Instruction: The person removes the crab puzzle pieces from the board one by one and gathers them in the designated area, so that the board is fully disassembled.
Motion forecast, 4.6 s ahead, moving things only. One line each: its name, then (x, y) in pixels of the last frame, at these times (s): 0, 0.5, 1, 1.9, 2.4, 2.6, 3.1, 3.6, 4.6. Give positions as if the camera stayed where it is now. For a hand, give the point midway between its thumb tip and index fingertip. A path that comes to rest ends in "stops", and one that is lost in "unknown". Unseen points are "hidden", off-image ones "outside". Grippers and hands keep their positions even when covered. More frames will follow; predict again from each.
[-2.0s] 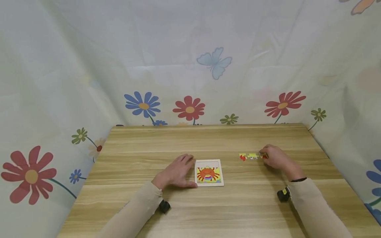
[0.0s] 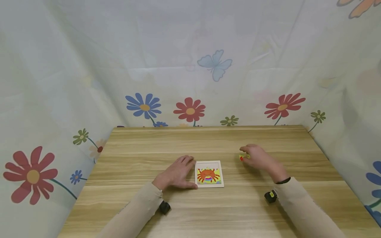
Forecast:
right hand: (236, 154) (223, 157) (213, 161) (201, 167) (198, 169) stops

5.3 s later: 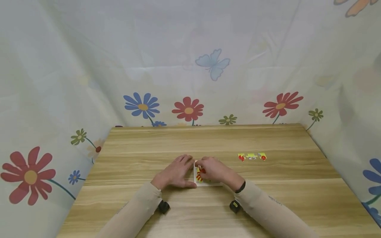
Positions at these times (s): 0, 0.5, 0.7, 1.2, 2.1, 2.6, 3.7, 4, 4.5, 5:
yellow puzzle piece with crab's left legs: (200, 169) (201, 167) (204, 167) (211, 164) (224, 161) (232, 162) (244, 166) stops
right hand: (195, 169) (195, 167) (197, 167) (203, 164) (217, 161) (225, 162) (238, 164) stops

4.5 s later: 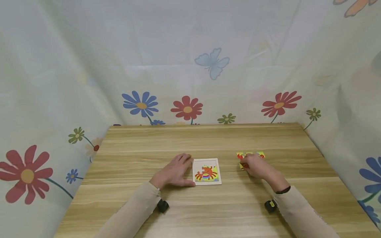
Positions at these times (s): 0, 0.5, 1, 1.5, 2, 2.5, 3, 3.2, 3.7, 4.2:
right hand: (237, 165) (238, 165) (231, 162) (223, 161) (212, 162) (206, 164) (201, 167) stops

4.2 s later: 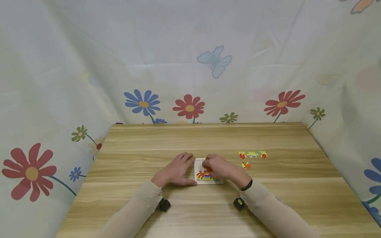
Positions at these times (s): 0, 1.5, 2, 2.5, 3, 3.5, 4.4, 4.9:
orange crab body puzzle piece: (208, 169) (209, 167) (210, 166) (215, 164) (221, 161) (231, 158) (249, 159) (254, 162)
right hand: (202, 168) (201, 168) (202, 167) (208, 165) (214, 161) (223, 157) (241, 158) (247, 161)

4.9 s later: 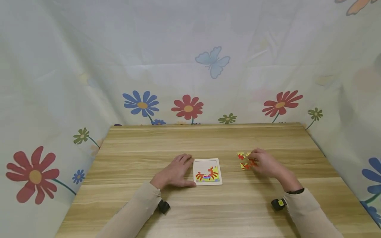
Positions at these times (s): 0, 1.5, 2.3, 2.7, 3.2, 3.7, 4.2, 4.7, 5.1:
right hand: (245, 161) (247, 165) (231, 163) (219, 164) (211, 166) (208, 168) stops

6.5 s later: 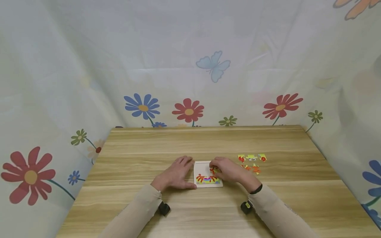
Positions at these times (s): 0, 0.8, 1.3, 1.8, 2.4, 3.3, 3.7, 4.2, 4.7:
yellow puzzle piece with crab's right legs: (214, 169) (220, 166) (227, 164) (234, 162) (245, 160) (254, 163) (260, 164) (266, 165) (268, 168)
right hand: (207, 170) (213, 166) (218, 164) (226, 162) (237, 161) (247, 162) (252, 163) (258, 165) (261, 167)

